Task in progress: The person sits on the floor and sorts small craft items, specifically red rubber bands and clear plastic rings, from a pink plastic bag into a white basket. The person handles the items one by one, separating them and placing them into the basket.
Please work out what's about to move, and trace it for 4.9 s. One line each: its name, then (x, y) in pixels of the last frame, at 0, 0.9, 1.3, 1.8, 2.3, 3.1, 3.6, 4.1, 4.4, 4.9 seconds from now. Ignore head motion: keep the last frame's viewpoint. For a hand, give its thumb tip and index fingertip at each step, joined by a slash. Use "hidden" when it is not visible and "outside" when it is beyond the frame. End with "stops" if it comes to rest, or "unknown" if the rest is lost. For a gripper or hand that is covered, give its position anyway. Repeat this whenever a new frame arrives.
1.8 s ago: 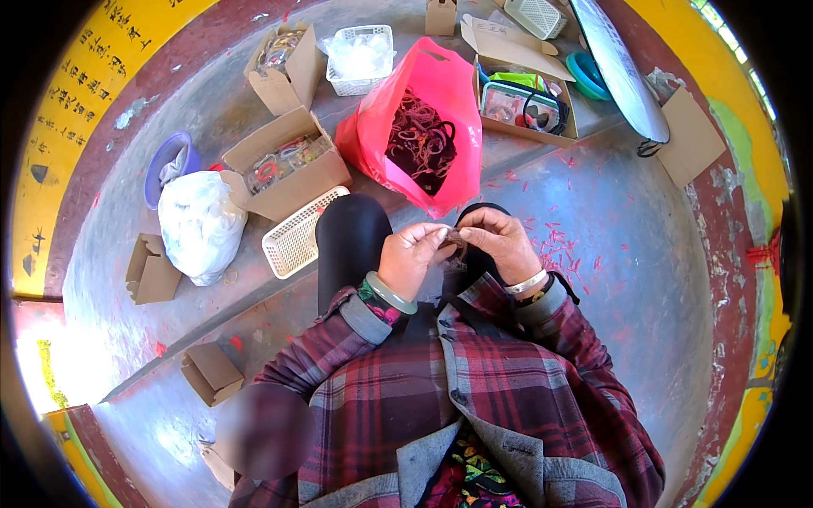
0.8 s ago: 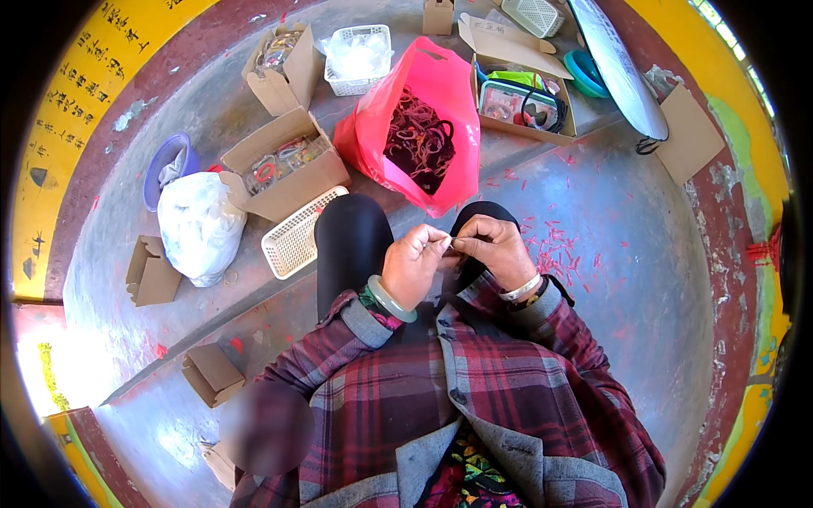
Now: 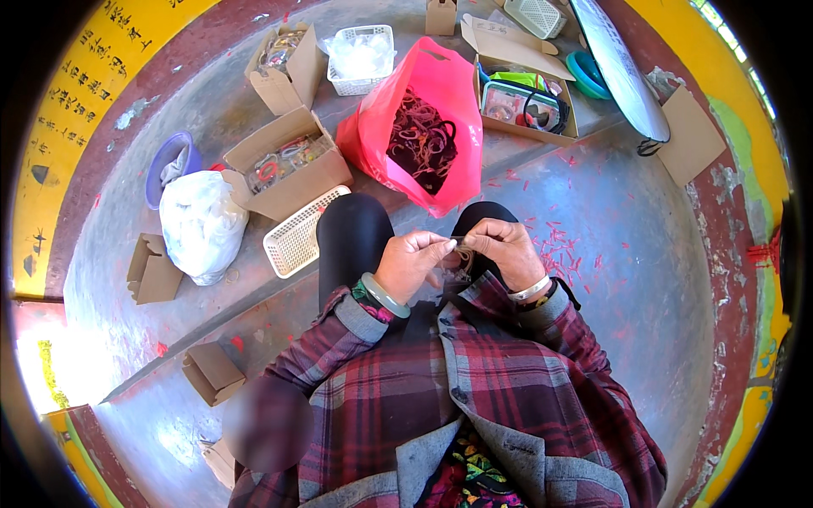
clear packet with brown hair tie: (459, 254) (454, 259) (434, 239) (399, 210) (289, 156) hidden hidden hidden hidden hidden
left hand: (450, 245)/(452, 246) (442, 237)/(446, 241) (412, 216)/(420, 223) (364, 191)/(375, 191) (264, 157)/(269, 154) (284, 227)/(294, 231) (333, 233)/(314, 225) (333, 230)/(326, 225) (325, 223)/(324, 225) (313, 223)/(315, 225)
right hand: (470, 238)/(467, 245) (458, 252)/(461, 260) (464, 247)/(465, 255) (463, 224)/(455, 226) (464, 228)/(462, 228) (464, 233)/(462, 231) stops

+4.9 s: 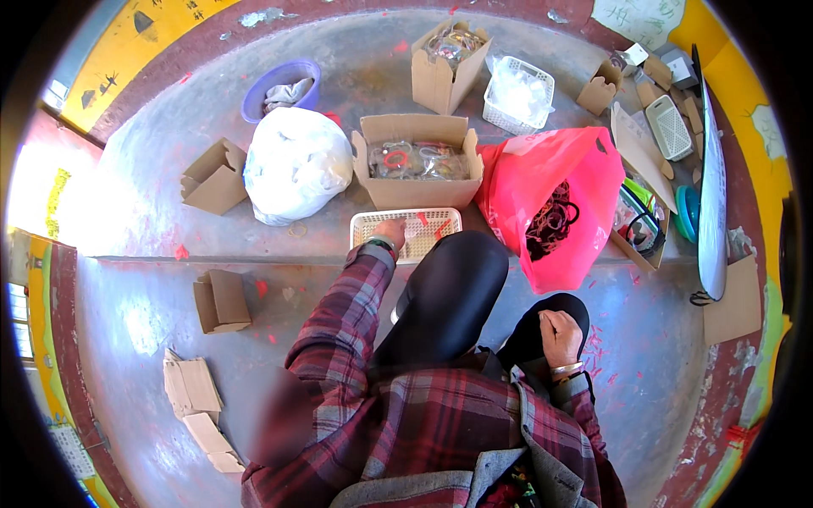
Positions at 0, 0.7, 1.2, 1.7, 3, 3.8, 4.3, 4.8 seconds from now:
small clear plastic sleeve: hidden (526, 268) (541, 323) (536, 331) (535, 310) (527, 302) (536, 314) (544, 316)
left hand: (403, 224)/(402, 226) (511, 275)/(516, 276) (537, 315)/(537, 311) (535, 317)/(537, 317) (530, 313)/(528, 307) (526, 304)/(530, 305) (528, 317)/(524, 321) (531, 326)/(524, 326)
right hand: (544, 316)/(545, 315) (541, 313)/(535, 301) (553, 321)/(547, 322) (548, 324)/(545, 325) (549, 326)/(553, 328) (534, 331)/(542, 322) (552, 328)/(556, 313) (550, 336)/(554, 324)

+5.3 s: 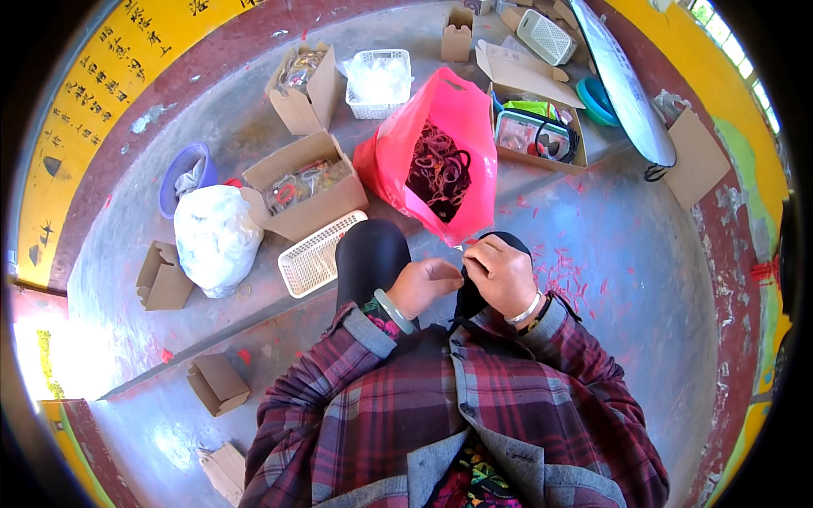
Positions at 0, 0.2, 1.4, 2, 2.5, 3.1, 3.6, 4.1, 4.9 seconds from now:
small clear plastic sleeve: (461, 260) (461, 266) (462, 286) (458, 269) (451, 236) (440, 228) (441, 236) stops
left hand: (457, 281)/(458, 278) (456, 278)/(461, 276) (460, 294)/(469, 287) (456, 279)/(458, 261) (458, 253)/(461, 243) (435, 235)/(438, 233) (435, 248)/(443, 247) (445, 248)/(450, 247) (441, 245)/(449, 244)
right hand: (472, 259)/(472, 256) (468, 266)/(470, 261) (469, 281)/(468, 283) (473, 271)/(472, 268) (479, 253)/(470, 245) (444, 259)/(423, 231) (452, 175)/(447, 169) (435, 170)/(434, 167) (475, 183)/(472, 185)

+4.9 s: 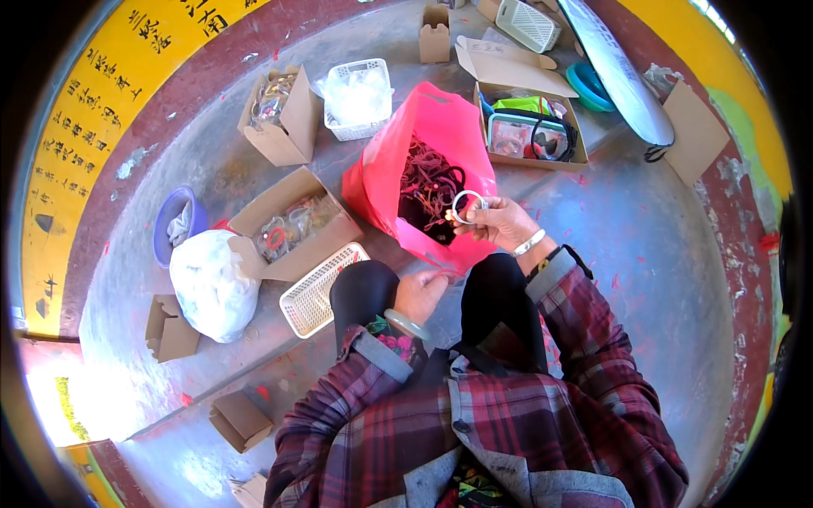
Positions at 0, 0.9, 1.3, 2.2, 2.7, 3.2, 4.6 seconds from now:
small clear plastic sleeve: (440, 268) (461, 289) (466, 294) (468, 301) (469, 301) (467, 300) (465, 317)
white hair tie with charm: (467, 208) (470, 290) (479, 287) (483, 298) (480, 294) (467, 294) (470, 311)
left hand: (443, 278)/(450, 275) (460, 289)/(462, 292) (463, 292)/(468, 293) (464, 294)/(474, 297) (463, 291)/(475, 294) (452, 287)/(465, 286) (464, 296)/(479, 304)
right hand: (471, 212)/(469, 214) (476, 293)/(475, 286) (475, 298)/(476, 289) (481, 309)/(476, 295) (482, 298)/(477, 289) (492, 298)/(478, 287) (481, 322)/(484, 323)

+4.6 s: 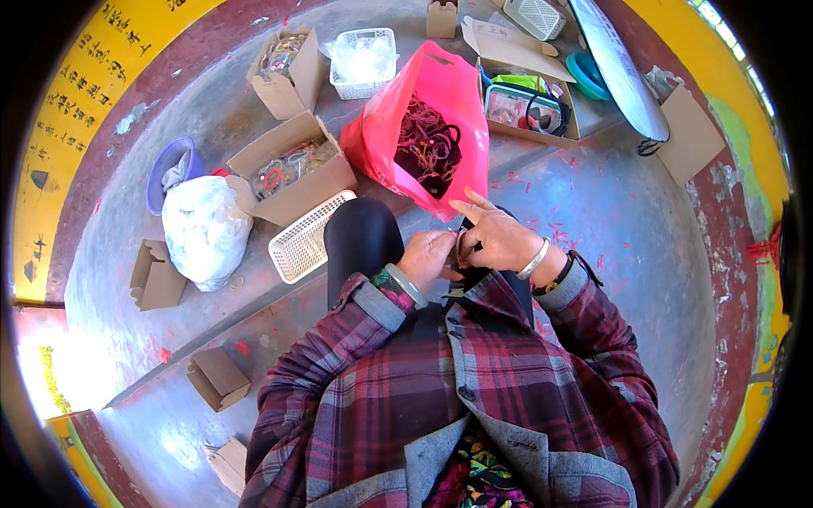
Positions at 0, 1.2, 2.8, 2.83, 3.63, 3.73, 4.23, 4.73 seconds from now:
small clear plastic sleeve: (455, 254) (453, 251) (430, 214) (435, 215) (438, 218) (445, 224) (451, 228) (424, 201)
white hair tie with charm: (460, 248) hidden (446, 222) (448, 223) (447, 233) (454, 241) (456, 241) (429, 211)
left hand: (454, 232)/(468, 244) (453, 233)/(465, 247) (424, 214)/(437, 205) (425, 214)/(438, 206) (428, 217)/(435, 211) (437, 222)/(442, 216) (443, 229)/(449, 234) (417, 208)/(426, 200)
right hand: (470, 259)/(473, 261) (460, 269)/(460, 271) (453, 227)/(449, 205) (452, 227)/(449, 206) (458, 221)/(453, 215) (458, 226)/(453, 224) (465, 219)/(460, 223) (468, 262)/(464, 244)

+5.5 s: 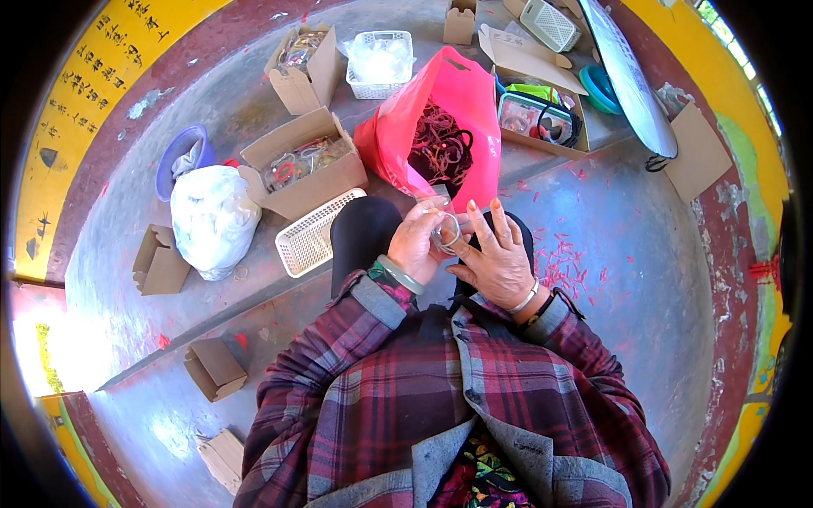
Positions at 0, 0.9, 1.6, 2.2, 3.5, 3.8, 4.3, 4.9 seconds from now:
small clear plastic sleeve: (443, 221) (446, 217) (443, 219) (442, 217) (438, 216) (417, 208) (462, 202) (474, 242)
white hair tie with charm: (446, 232) (454, 225) (452, 228) (450, 227) (445, 225) (424, 210) (471, 202) (474, 237)
left hand: (436, 208)/(450, 207) (449, 212)/(460, 209) (442, 213)/(455, 202) (442, 212)/(456, 202) (429, 204)/(446, 207) (402, 196)/(420, 195) (425, 211)/(434, 208) (468, 234)/(476, 228)
right hand: (454, 265)/(448, 235) (460, 249)/(459, 207) (464, 246)/(451, 216) (463, 247)/(452, 213) (466, 249)/(447, 213) (458, 236)/(466, 214) (490, 208)/(489, 204) (485, 226)/(487, 203)

